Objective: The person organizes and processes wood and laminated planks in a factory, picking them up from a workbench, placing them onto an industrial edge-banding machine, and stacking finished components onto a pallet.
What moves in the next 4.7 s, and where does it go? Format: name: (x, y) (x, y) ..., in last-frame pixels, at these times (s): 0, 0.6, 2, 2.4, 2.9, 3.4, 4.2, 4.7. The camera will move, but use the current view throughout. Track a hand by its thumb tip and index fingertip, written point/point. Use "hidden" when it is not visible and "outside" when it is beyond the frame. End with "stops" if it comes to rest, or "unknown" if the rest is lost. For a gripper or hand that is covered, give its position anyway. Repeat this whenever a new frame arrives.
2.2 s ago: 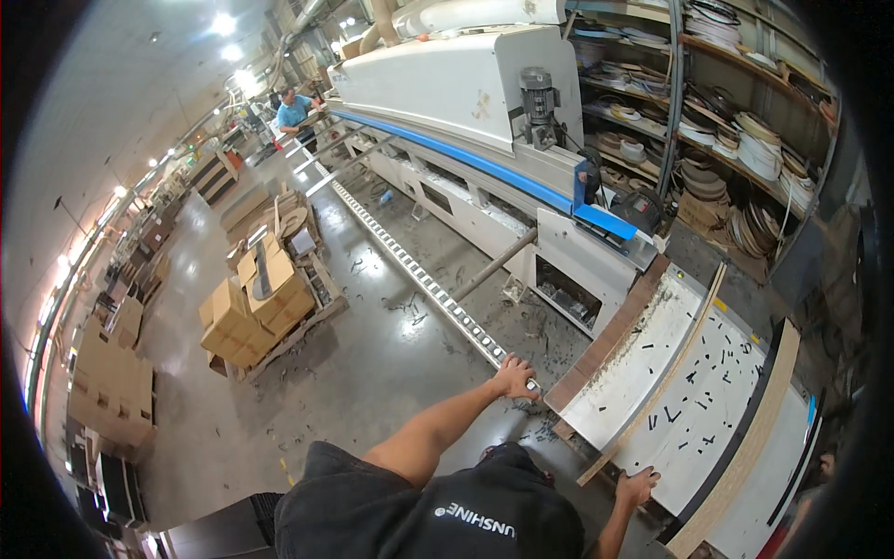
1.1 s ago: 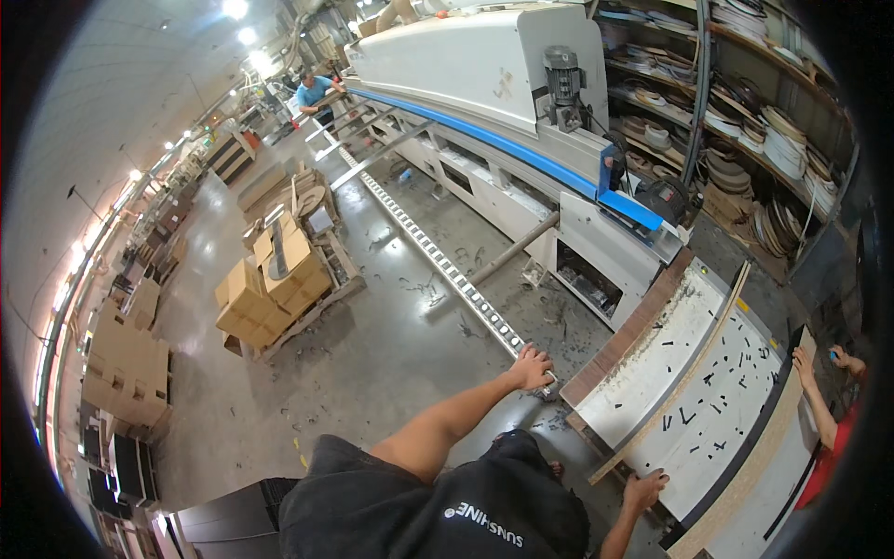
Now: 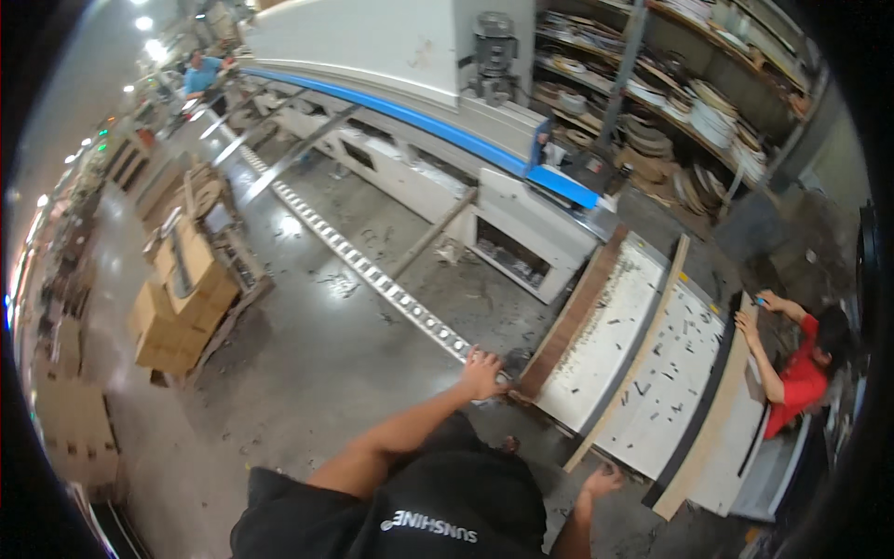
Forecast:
black laminated plank: (300, 148) (300, 148) (300, 148) (300, 148) (397, 227) (422, 242) (494, 291) (581, 327)
left hand: (508, 386)/(499, 364) (502, 388)/(500, 371) (333, 235)/(319, 228) (320, 239)/(310, 248) (353, 260)/(342, 270) (377, 278)/(364, 287) (446, 344)/(427, 357) (523, 375)/(503, 377)
right hand: (605, 464)/(617, 467) (511, 490)/(511, 492) (511, 486)/(509, 484) (502, 493)/(501, 493) (495, 500)/(496, 500) (505, 492)/(504, 492) (545, 499)/(544, 497) (565, 501)/(561, 502)

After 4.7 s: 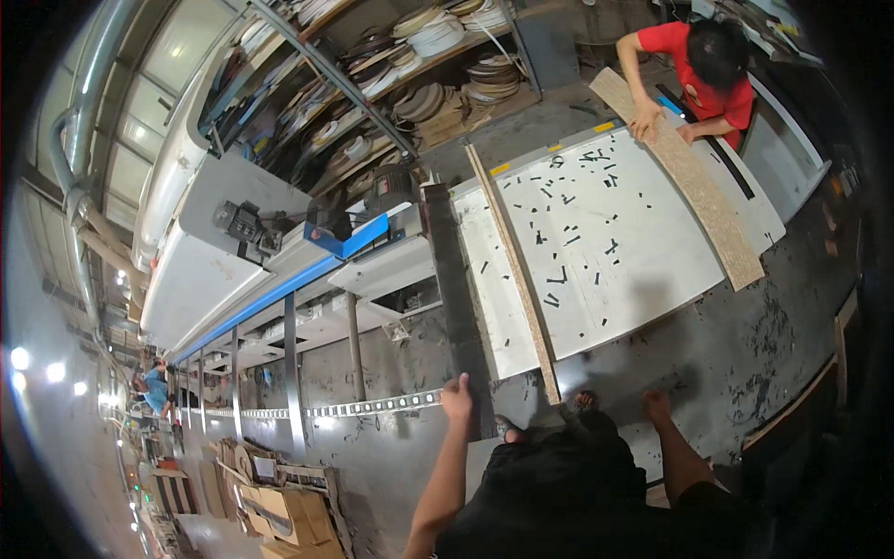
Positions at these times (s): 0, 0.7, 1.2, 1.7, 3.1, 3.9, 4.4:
black laminated plank: (457, 305) (507, 282) (507, 279) (475, 304) hidden hidden hidden
black laminated plank: (292, 370) (292, 370) (292, 370) (292, 370) (372, 343) (478, 295) (499, 281)
left hand: (465, 373)/(461, 386) (523, 347)/(514, 346) (518, 351)/(514, 343) (420, 391)/(432, 395) (369, 364)/(365, 370) (475, 308)/(468, 313) (506, 301)/(496, 298)
right hand: (643, 394)/(643, 397) (634, 411)/(637, 410) (540, 382)/(562, 342) (601, 373)/(606, 365) (601, 420)/(607, 421) (619, 410)/(621, 412) (531, 385)/(556, 351)

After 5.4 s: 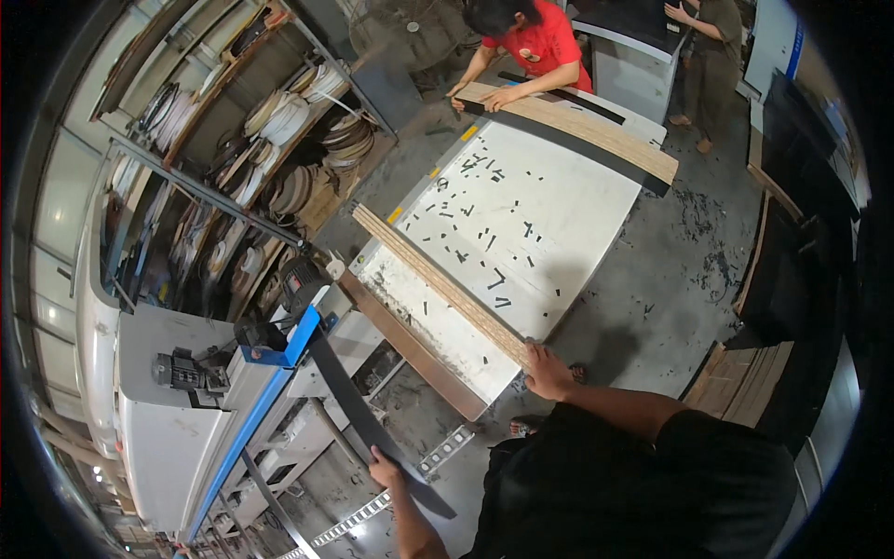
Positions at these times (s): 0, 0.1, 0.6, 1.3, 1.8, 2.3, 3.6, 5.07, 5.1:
black laminated plank: (366, 419) (373, 404) (468, 304) hidden hidden hidden hidden hidden hidden
black laminated plank: (272, 503) (272, 503) (272, 503) (272, 503) (272, 503) (304, 484) (447, 310) hidden hidden
black laminated plank: (252, 543) (252, 543) (252, 543) (252, 543) (252, 543) (252, 543) (252, 543) (282, 480) (286, 477)
left hand: (374, 445)/(379, 457) (380, 425)/(384, 436) (445, 345)/(441, 357) (480, 373)/(478, 369) (420, 446)/(422, 445) (339, 477)/(348, 483) (441, 342)/(437, 354) (348, 470)/(342, 480) (345, 472)/(342, 483)
right hand: (527, 377)/(531, 342) (527, 378)/(531, 343) (520, 377)/(527, 344) (526, 375)/(530, 339) (532, 361)/(536, 324) (540, 362)/(544, 325) (516, 381)/(529, 343) (542, 368)/(549, 323) (542, 368)/(549, 323)

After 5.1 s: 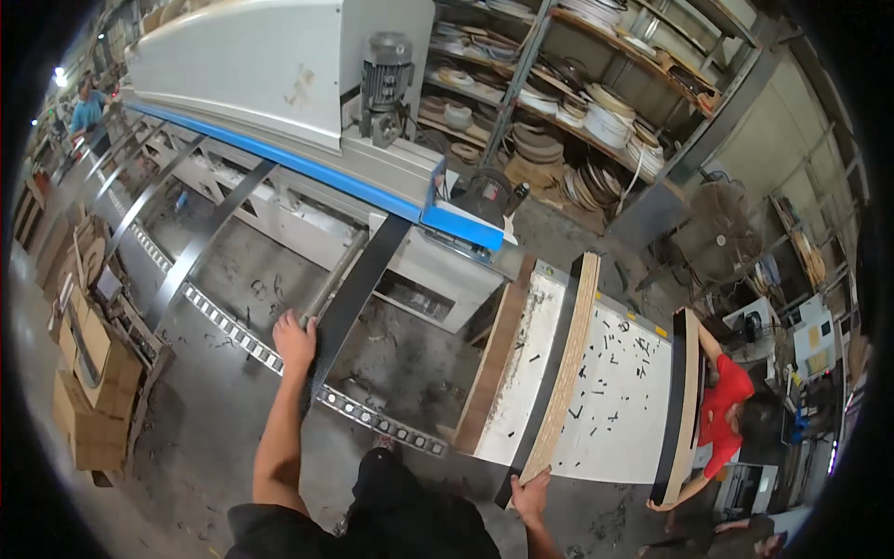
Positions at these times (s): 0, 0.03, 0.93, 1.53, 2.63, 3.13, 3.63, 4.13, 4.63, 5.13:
bundle of black-faced chipboard planks: (563, 370) (563, 370) (568, 369) (559, 376) (600, 383) (616, 365) (598, 362) (591, 378) (587, 399) (639, 410)
black laminated plank: (349, 302) (349, 302) (526, 355) (596, 391) hidden hidden hidden hidden hidden hidden
left hand: (317, 321)/(298, 314) (311, 317)/(292, 312) (478, 352)/(462, 347) (544, 406)/(529, 381) (601, 248)/(588, 259) (612, 255)/(603, 275) (606, 271)/(593, 287) (600, 269)/(586, 276) (602, 356)/(571, 324) (654, 372)/(645, 334)
right hand: (513, 479)/(551, 467) (513, 479)/(551, 467) (504, 470)/(542, 459) (492, 477)/(532, 463) (552, 543)/(569, 540) (592, 536)/(590, 540) (560, 468)/(591, 467) (555, 469)/(584, 466) (558, 461)/(586, 454) (611, 453)/(635, 453)

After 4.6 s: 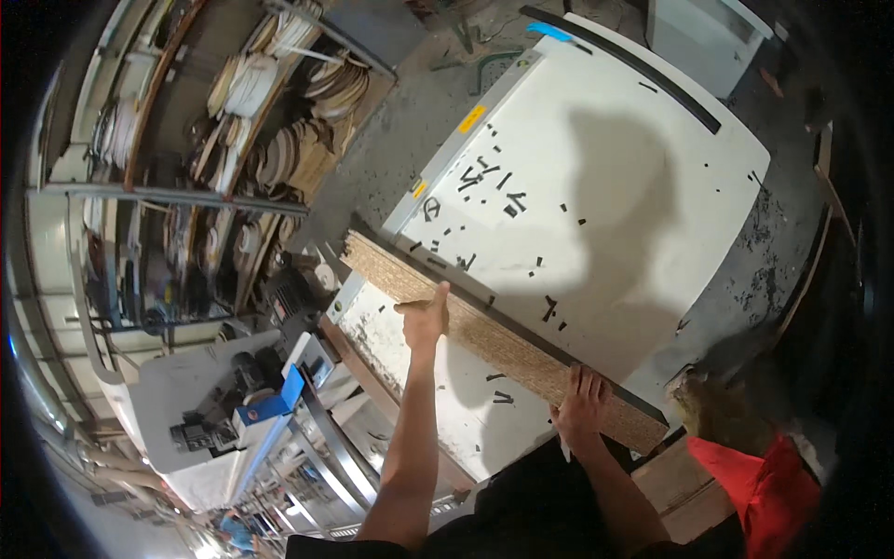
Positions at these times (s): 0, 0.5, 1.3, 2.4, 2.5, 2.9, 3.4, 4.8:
bundle of black-faced chipboard planks: (496, 340) (568, 248) (597, 186) (614, 182) stops
black laminated plank: (339, 444) (339, 444) (339, 444) (376, 469) (386, 467) (394, 449) (429, 403) (426, 391)
black laminated plank: (336, 543) (336, 543) (336, 543) (336, 543) (336, 543) (336, 543) (336, 543) (379, 486)
left hand: (449, 285)/(400, 305) (528, 173)/(456, 169) (530, 186)/(477, 172) (431, 486)/(397, 489) (441, 482)/(405, 481) (440, 472)/(402, 465) (459, 412)/(419, 406) (462, 403)/(427, 400)
right hand: (557, 405)/(579, 366) (611, 324)/(645, 281) (636, 260)/(666, 220) (641, 343)/(656, 323) (645, 371)/(657, 355) (665, 435)/(676, 426) (646, 417)/(653, 412) (664, 424)/(666, 417)

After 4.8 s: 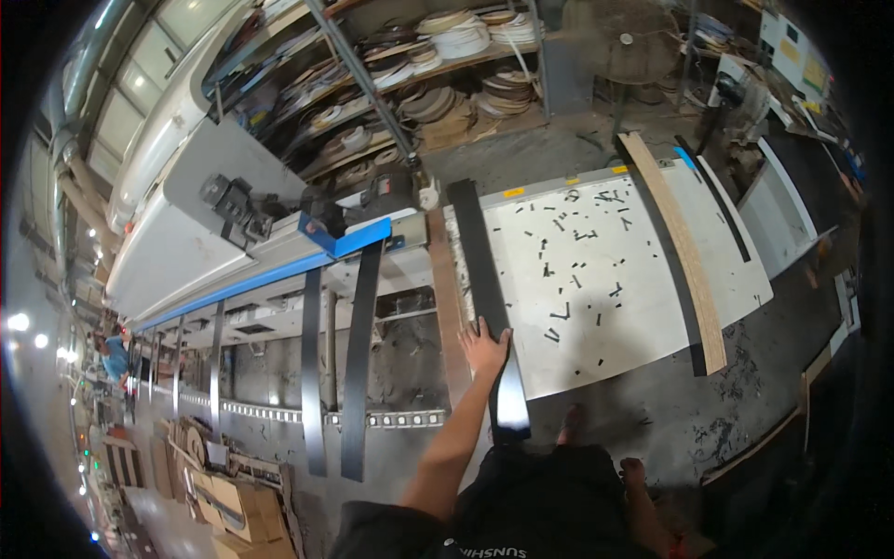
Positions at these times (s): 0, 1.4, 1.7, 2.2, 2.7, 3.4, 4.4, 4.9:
black laminated plank: (359, 356) (484, 321) (501, 326) (499, 297) (490, 295) (488, 307) stops
left hand: (508, 332)/(478, 317) (482, 298)/(453, 282) (514, 301)/(487, 280) (511, 296)/(480, 273) (499, 315)/(472, 292) (506, 322)/(467, 310) (360, 375)/(337, 383) (385, 389)/(356, 380)
right hand: (622, 462)/(623, 460) (580, 476)/(582, 479) (585, 482)/(584, 485) (585, 485)/(583, 491) (619, 482)/(614, 482) (642, 443)/(638, 445) (630, 446)/(630, 449) (602, 458)/(605, 455)

